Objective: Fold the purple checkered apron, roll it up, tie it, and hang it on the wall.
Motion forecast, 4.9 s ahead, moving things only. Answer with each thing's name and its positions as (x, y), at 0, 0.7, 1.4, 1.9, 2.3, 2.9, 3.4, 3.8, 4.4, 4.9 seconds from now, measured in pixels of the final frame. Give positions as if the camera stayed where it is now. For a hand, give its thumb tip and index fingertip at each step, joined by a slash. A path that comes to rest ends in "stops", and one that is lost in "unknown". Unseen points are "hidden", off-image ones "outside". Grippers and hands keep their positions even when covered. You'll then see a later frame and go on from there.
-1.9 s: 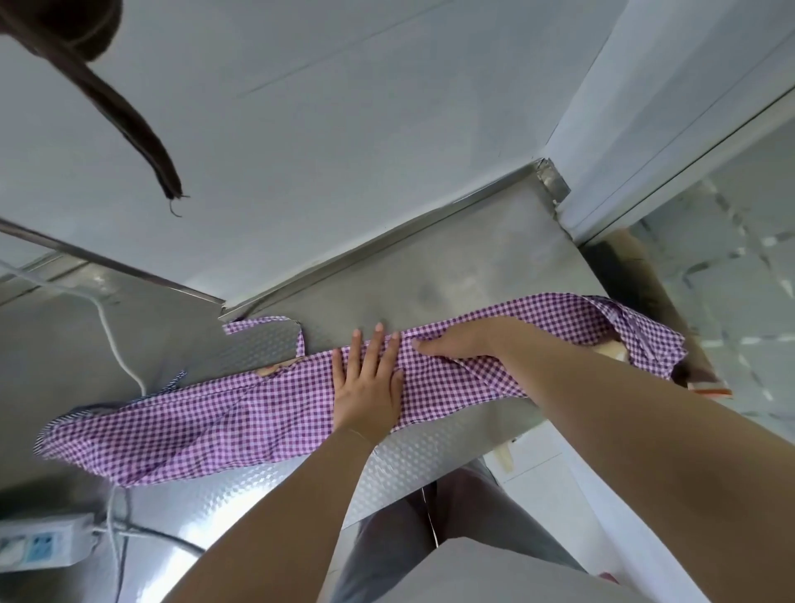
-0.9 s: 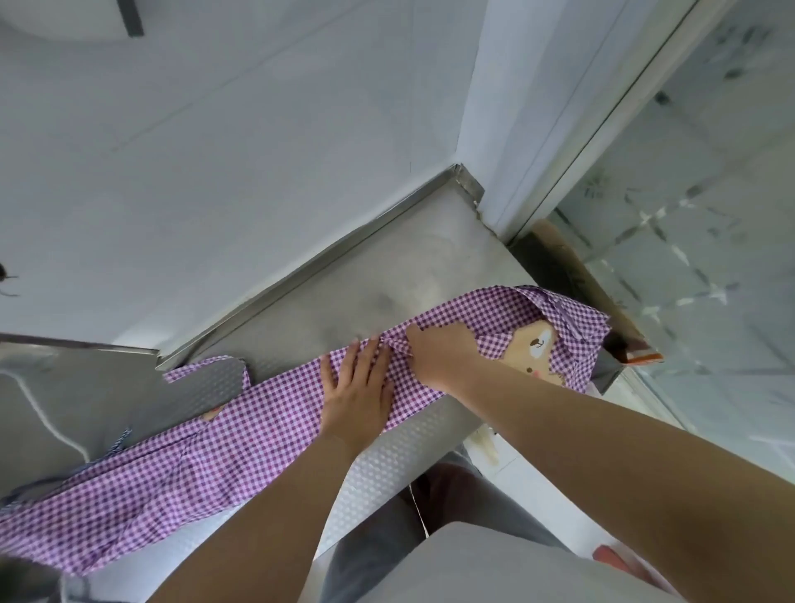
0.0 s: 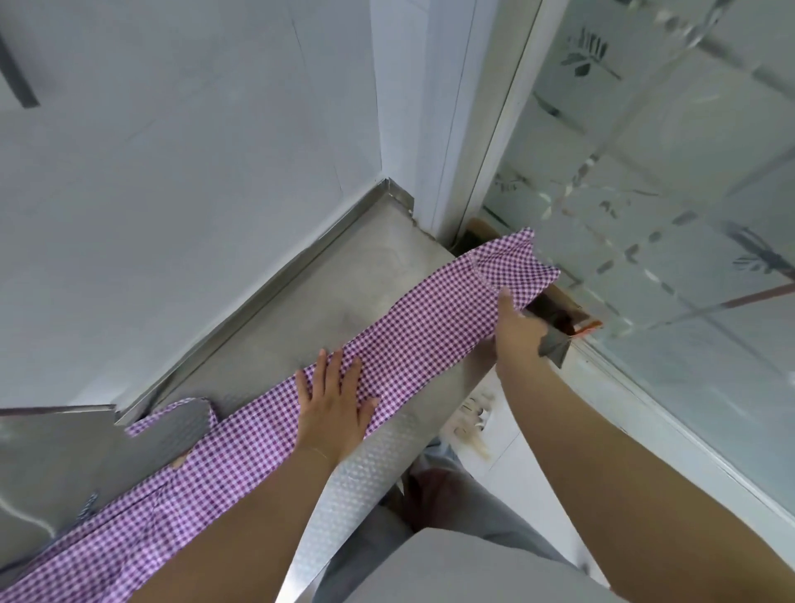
purple checkered apron: (298, 413) (309, 400) (310, 412) (285, 434) (290, 433) (271, 442) (279, 427) (317, 377) (321, 418) (262, 447)
left hand: (375, 392)/(351, 372) (387, 380)/(368, 347) (314, 428)/(295, 397) (214, 490)/(180, 496) (169, 528)/(148, 542) (218, 509)/(214, 458) (370, 420)/(379, 365) (413, 354)/(431, 318) (368, 241)/(393, 300) (381, 398)/(370, 368)
right hand: (506, 289)/(532, 317) (399, 342)/(392, 317) (354, 399)/(347, 357) (297, 443)/(280, 398) (206, 521)/(209, 458) (214, 476)/(220, 439) (453, 354)/(467, 360) (459, 319)/(460, 329) (406, 386)/(386, 345) (390, 407)/(378, 359)

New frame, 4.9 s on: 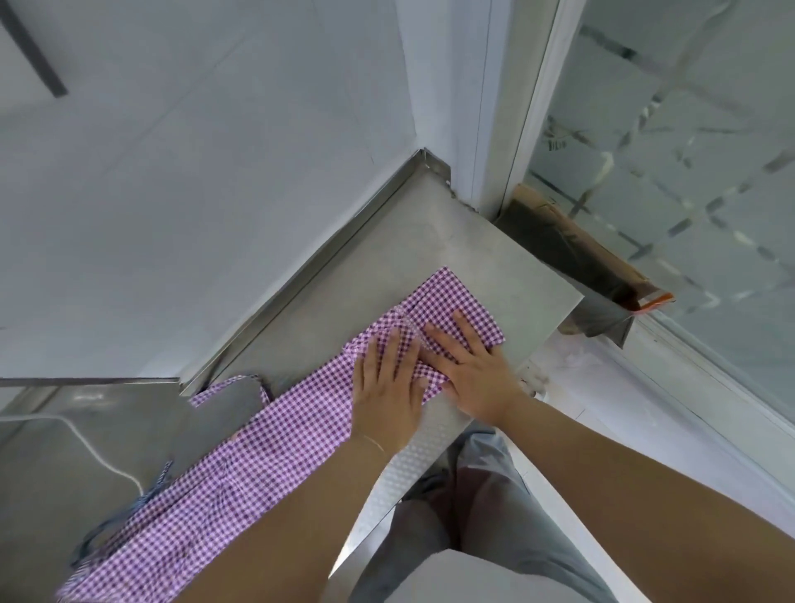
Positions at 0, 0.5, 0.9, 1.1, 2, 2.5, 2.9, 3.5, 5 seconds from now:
purple checkered apron: (304, 420) (302, 427) (326, 403) (290, 435) (279, 436) (272, 438) (273, 430) (324, 410) (277, 431)
left hand: (419, 376)/(408, 346) (414, 382)/(387, 343) (388, 426)/(374, 390) (372, 417)/(358, 383) (323, 411)/(325, 375) (341, 426)/(333, 380) (334, 421)/(329, 379) (322, 456)/(319, 418) (300, 501)/(297, 456)
right hand: (430, 386)/(415, 337) (433, 354)/(440, 344) (437, 341)/(437, 338) (380, 375)/(393, 331) (356, 438)/(366, 369) (355, 441)/(362, 366) (375, 404)/(394, 395) (387, 381)/(398, 376) (338, 400)/(355, 386)

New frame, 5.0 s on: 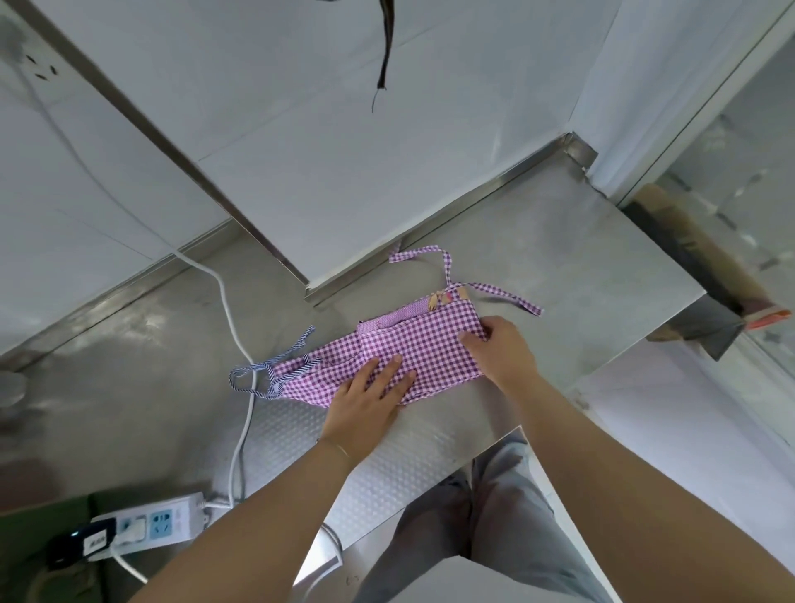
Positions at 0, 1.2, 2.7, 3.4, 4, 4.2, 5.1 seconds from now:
purple checkered apron: (391, 351) (487, 321) (492, 327) (492, 313) (486, 308) (487, 310) (487, 295)
left hand: (398, 421)/(400, 380) (480, 391)/(491, 337) (488, 436)/(504, 363) (493, 368)/(492, 360) (477, 351)/(481, 347) (475, 348)/(480, 347) (462, 330)/(465, 328)
right hand: (462, 331)/(472, 326) (498, 333)/(499, 342) (523, 421)/(512, 388) (510, 362)/(524, 374) (503, 360)/(510, 344) (499, 387)/(488, 367) (498, 331)/(499, 331)

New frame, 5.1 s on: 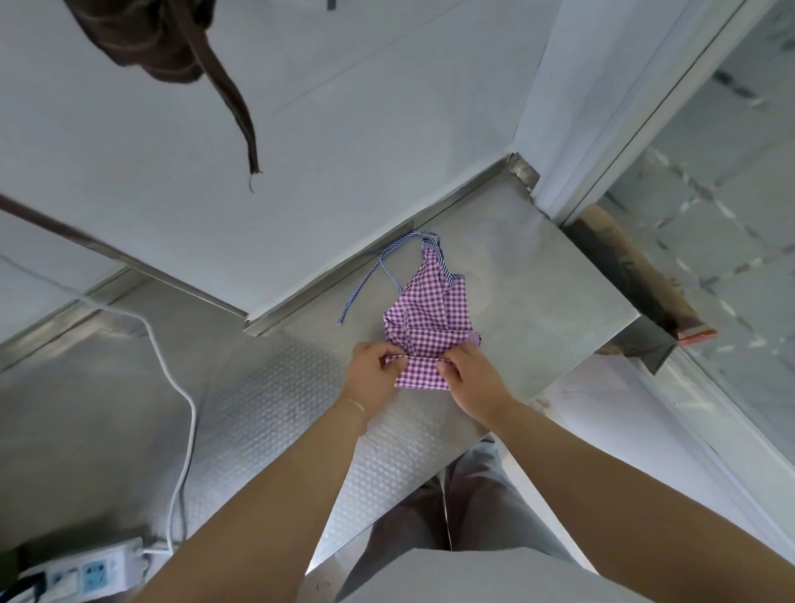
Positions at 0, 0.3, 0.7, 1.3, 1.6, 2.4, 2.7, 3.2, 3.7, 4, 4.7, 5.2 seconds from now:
purple checkered apron: (430, 323) (432, 319) (430, 316) (403, 361) (387, 359) (376, 305) (369, 295) (416, 248) (407, 273) (392, 312) (388, 367) (391, 367)
left hand: (405, 360)/(408, 358) (400, 341)/(393, 342) (399, 332)/(392, 356) (400, 339)/(408, 341) (392, 333)/(395, 341) (327, 253)/(383, 274) (333, 244)/(361, 261) (416, 308)/(388, 222) (406, 281)/(353, 270) (410, 321)/(401, 315) (353, 328)/(326, 365) (321, 223)/(300, 285)
right hand: (441, 360)/(443, 358) (428, 381)/(425, 364) (430, 369)/(420, 349) (402, 357)/(390, 356) (395, 346)/(394, 344) (379, 303)/(367, 299) (382, 277)/(360, 285) (391, 234)/(375, 236) (407, 280)/(386, 250) (401, 304)/(389, 263) (417, 390)/(432, 301) (412, 367)/(429, 311)

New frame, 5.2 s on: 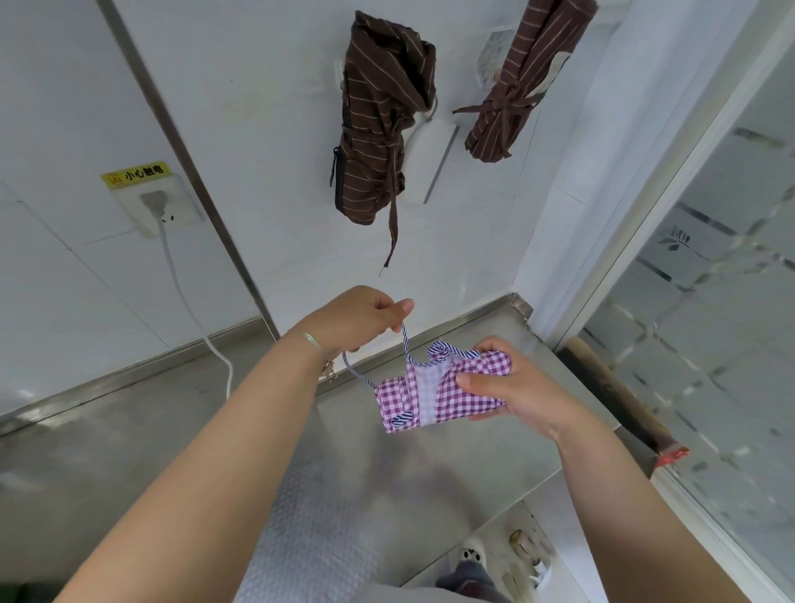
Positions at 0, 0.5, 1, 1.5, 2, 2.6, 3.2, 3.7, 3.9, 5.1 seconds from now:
purple checkered apron: (441, 389) (446, 342) (410, 349) (411, 357) (402, 382) (399, 364) (421, 391) (416, 382) (396, 379) (397, 372)
left hand: (413, 297)/(395, 329) (457, 362)/(460, 369) (410, 350)/(423, 350) (413, 346)/(429, 359) (413, 367)/(416, 369) (366, 334)/(426, 357) (407, 349)/(488, 391) (402, 361)/(440, 394) (383, 358)/(408, 364) (381, 364)/(412, 383)
right hand: (457, 385)/(465, 361) (454, 346)/(464, 349) (429, 350)/(439, 341) (436, 351)/(437, 358) (444, 331)/(434, 350) (460, 348)/(443, 367) (419, 362)/(406, 366) (428, 373)/(422, 343) (495, 331)/(461, 323) (436, 373)/(427, 377)

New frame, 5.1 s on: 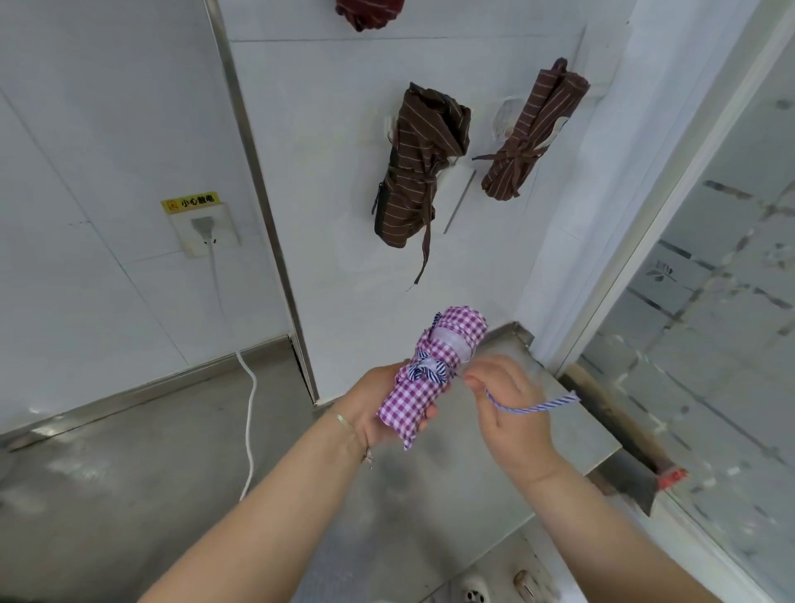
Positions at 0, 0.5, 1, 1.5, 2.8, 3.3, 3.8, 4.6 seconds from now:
purple checkered apron: (431, 373) (436, 427) (431, 422) (434, 375) (426, 412) (428, 404) (425, 406) (450, 361)
left hand: (412, 369)/(441, 385) (430, 382)/(446, 388) (393, 369)/(405, 399) (426, 407)/(480, 426) (439, 361)/(451, 368) (440, 351)/(451, 352) (426, 355)/(434, 361) (435, 332)/(444, 330)
right hand: (470, 368)/(460, 375) (453, 368)/(438, 367) (459, 371)/(438, 360) (471, 333)/(453, 324) (426, 345)/(412, 330) (417, 339)/(403, 332) (423, 332)/(413, 308) (458, 343)/(442, 338)

